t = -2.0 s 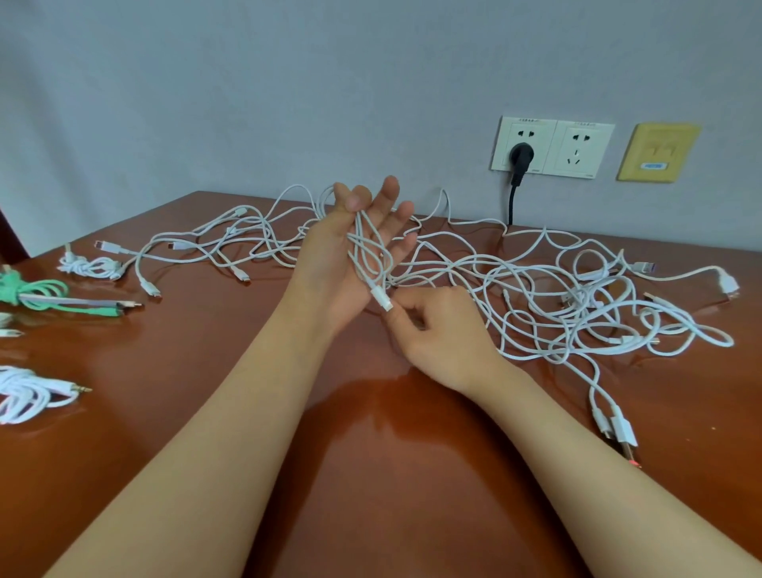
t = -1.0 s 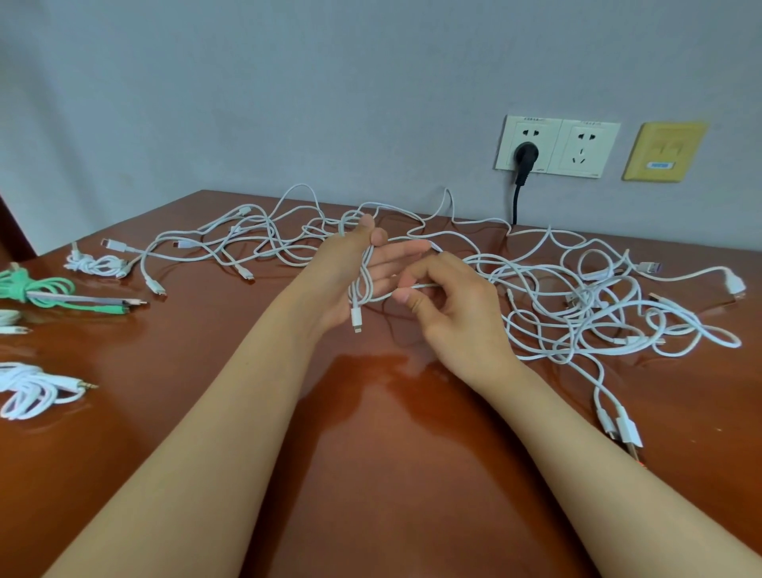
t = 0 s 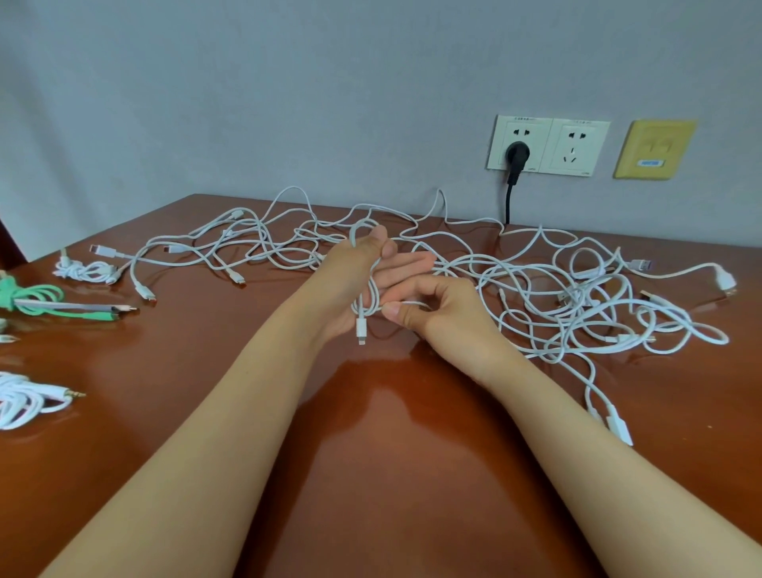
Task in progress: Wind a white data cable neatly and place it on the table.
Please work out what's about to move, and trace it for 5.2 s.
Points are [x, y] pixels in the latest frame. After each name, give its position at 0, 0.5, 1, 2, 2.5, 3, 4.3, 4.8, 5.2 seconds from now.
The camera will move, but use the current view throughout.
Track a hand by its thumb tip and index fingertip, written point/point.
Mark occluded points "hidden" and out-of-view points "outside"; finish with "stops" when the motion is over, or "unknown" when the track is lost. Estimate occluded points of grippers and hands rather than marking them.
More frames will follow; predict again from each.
white data cable: [367, 274] [381, 299] [378, 285] [379, 265] [396, 259] [368, 251] [342, 266] [354, 268] [358, 270]
left hand: [385, 225]/[391, 255] [382, 295]/[398, 312] [398, 259]/[394, 290] [398, 229]/[407, 276] [420, 236]/[441, 259] [373, 215]/[388, 249] [332, 200]/[347, 219] [354, 202]/[371, 233] [364, 207]/[377, 238]
right hand: [378, 307]/[381, 306] [365, 338]/[395, 299] [395, 313]/[402, 318] [430, 264]/[419, 277] [424, 272]/[410, 288] [409, 282]/[410, 255] [387, 283]/[382, 283] [383, 277]/[383, 289] [401, 266]/[393, 281]

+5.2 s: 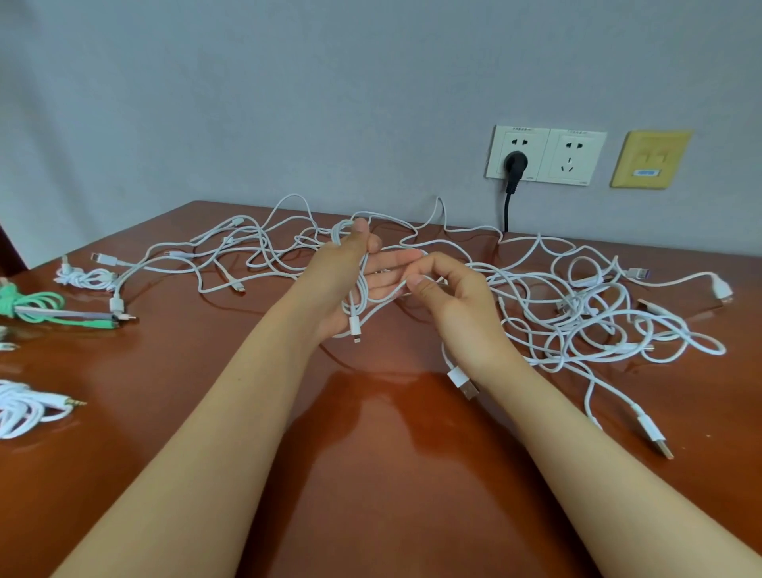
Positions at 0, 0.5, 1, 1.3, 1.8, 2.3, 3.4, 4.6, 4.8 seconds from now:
white data cable: [360, 279] [374, 296] [375, 293] [410, 299] [422, 317] [423, 314] [428, 248] [431, 280] [437, 296]
left hand: [365, 216]/[379, 247] [388, 219]/[412, 282] [380, 217]/[391, 274] [419, 226]/[421, 306] unknown
right hand: [402, 275]/[394, 290] [404, 268]/[392, 270] [418, 252]/[413, 260] [420, 239]/[418, 241] [402, 257]/[437, 309] [422, 247]/[460, 289] [434, 268]/[440, 288] [433, 235]/[425, 245] [429, 259]/[437, 277]

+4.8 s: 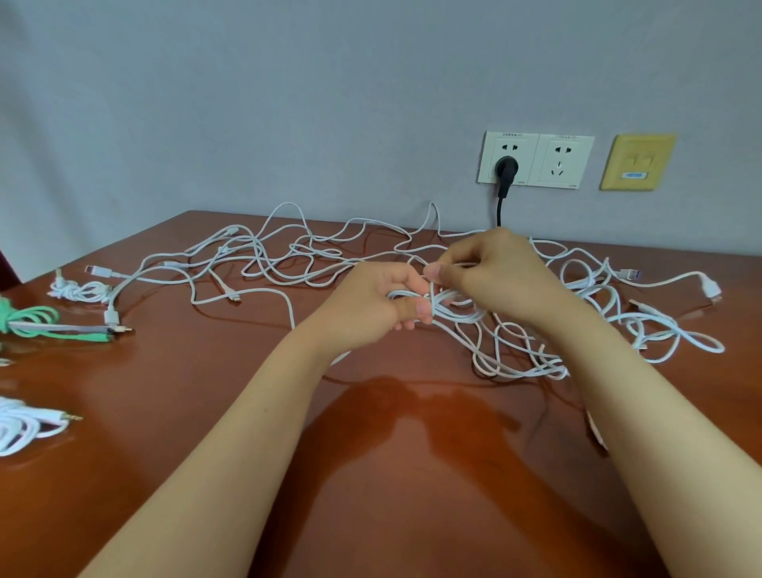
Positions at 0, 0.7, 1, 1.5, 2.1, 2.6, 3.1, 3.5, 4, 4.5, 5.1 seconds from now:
white data cable: [431, 301] [399, 255] [387, 267] [421, 288] [448, 284] [448, 265] [406, 239] [403, 273] [430, 284] [449, 284] [438, 249]
left hand: [429, 306]/[430, 301] [384, 257]/[390, 245] [382, 269]/[392, 258] [415, 294]/[427, 292] [446, 281]/[447, 278] [437, 265]/[446, 249] [388, 239]/[405, 234] [407, 275]/[425, 275] [426, 291]/[442, 291] [433, 288]/[464, 280] [418, 265]/[430, 239]
right hand: [422, 265]/[430, 283] [395, 276]/[400, 307] [393, 269]/[397, 267] [424, 258]/[426, 273] [444, 264]/[458, 282] [429, 277]/[422, 283] [409, 277]/[401, 294] [403, 269]/[402, 269] [425, 252]/[423, 260] [443, 262]/[439, 273] [445, 261]/[434, 261]

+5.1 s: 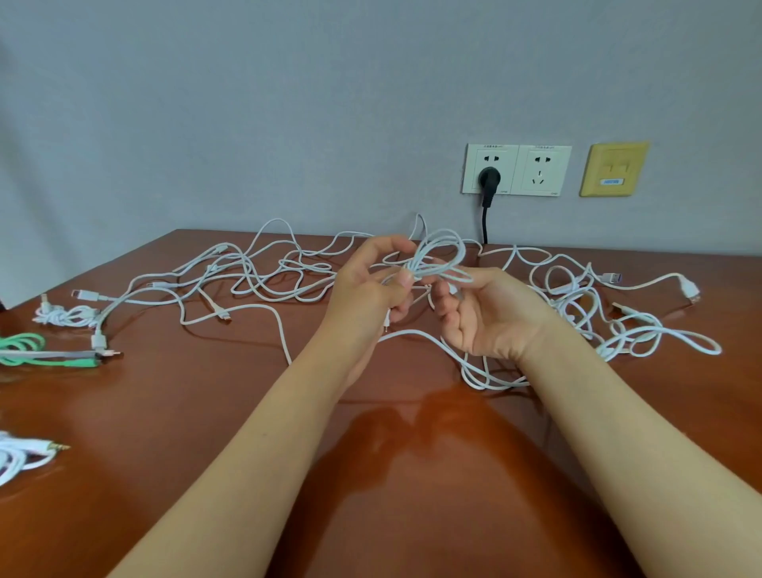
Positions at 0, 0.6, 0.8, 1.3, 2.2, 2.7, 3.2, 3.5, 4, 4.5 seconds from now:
white data cable: [423, 263] [395, 280] [397, 280] [394, 246] [383, 270] [407, 281] [402, 272] [399, 270] [420, 288] [404, 296]
left hand: [405, 279]/[415, 254] [389, 287]/[407, 278] [390, 286]/[403, 276] [372, 252]/[386, 220] [371, 275]/[395, 264] [388, 265]/[413, 277] [398, 273]/[416, 259] [398, 274]/[411, 258] [408, 277]/[427, 264] [395, 251]/[400, 255]
right hand: [430, 274]/[419, 275] [416, 260]/[415, 272] [417, 260]/[419, 270] [382, 260]/[394, 258] [396, 238]/[394, 257] [399, 262]/[413, 269] [406, 232]/[400, 254] [417, 247]/[403, 250] [419, 256]/[410, 270] [390, 266]/[398, 268]

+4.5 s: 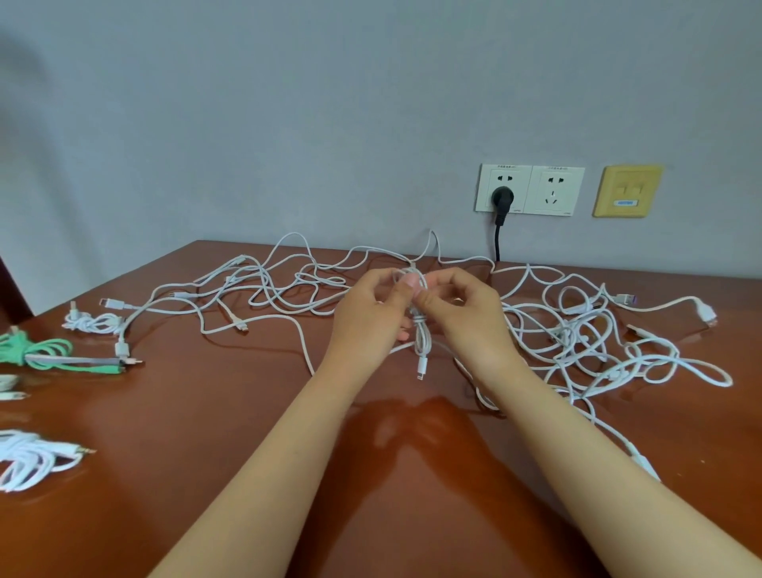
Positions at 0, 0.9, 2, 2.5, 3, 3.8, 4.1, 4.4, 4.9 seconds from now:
white data cable: [419, 313] [328, 311] [129, 395] [122, 402] stops
white data cable: hidden hidden hidden [419, 343] [454, 358] [512, 381] [512, 387] [545, 400] [546, 391]
left hand: [412, 270]/[416, 274] [299, 303]/[310, 291] [63, 371]/[65, 367] [212, 348]/[238, 340] [337, 368]/[337, 326] [477, 372]/[503, 363] [510, 387]/[521, 390] [554, 387]/[528, 419] [545, 404]/[556, 435]
right hand: [407, 284]/[415, 286] [351, 348]/[339, 312] [113, 415]/[122, 392] [305, 359]/[314, 325] [459, 371]/[462, 356] [541, 387]/[515, 371] [513, 393]/[498, 379] [522, 348]/[517, 322] [526, 339]/[518, 329]

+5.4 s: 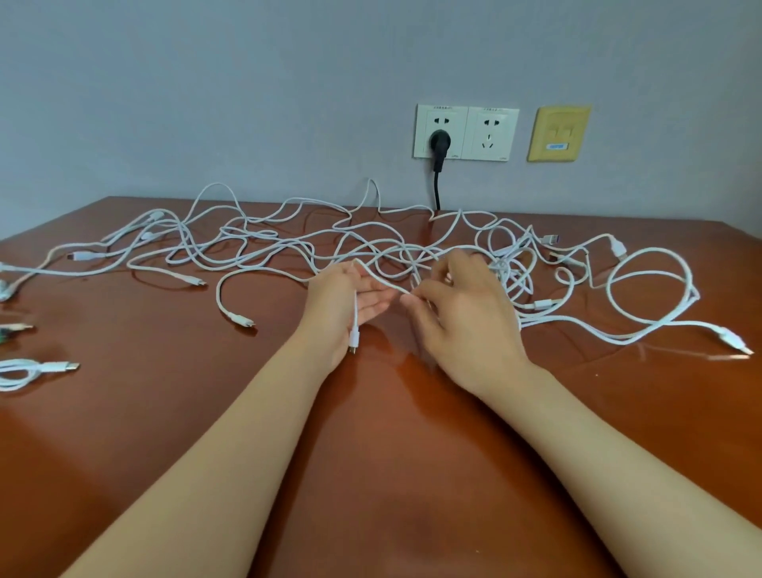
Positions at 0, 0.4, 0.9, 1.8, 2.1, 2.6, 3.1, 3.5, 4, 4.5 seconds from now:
white data cable: [375, 278] [394, 273] [398, 286] [389, 316] [415, 308] [401, 292] [421, 291] [415, 290] [388, 300] [380, 296]
left hand: [359, 267]/[373, 267] [403, 279]/[420, 258] [401, 274]/[410, 271] [391, 254]/[410, 302] [422, 254]/[443, 321] [404, 249]/[408, 300] [439, 286]/[425, 319] [445, 279]/[416, 319] [394, 253]/[405, 288] [383, 263]/[401, 295]
right hand: [407, 290]/[419, 304] [418, 280]/[415, 313] [399, 302]/[404, 337] [387, 319]/[380, 330] [381, 319]/[432, 297] [416, 298]/[413, 290] [433, 274]/[438, 281] [428, 270]/[412, 278] [412, 296]/[415, 279] [390, 315]/[397, 306]

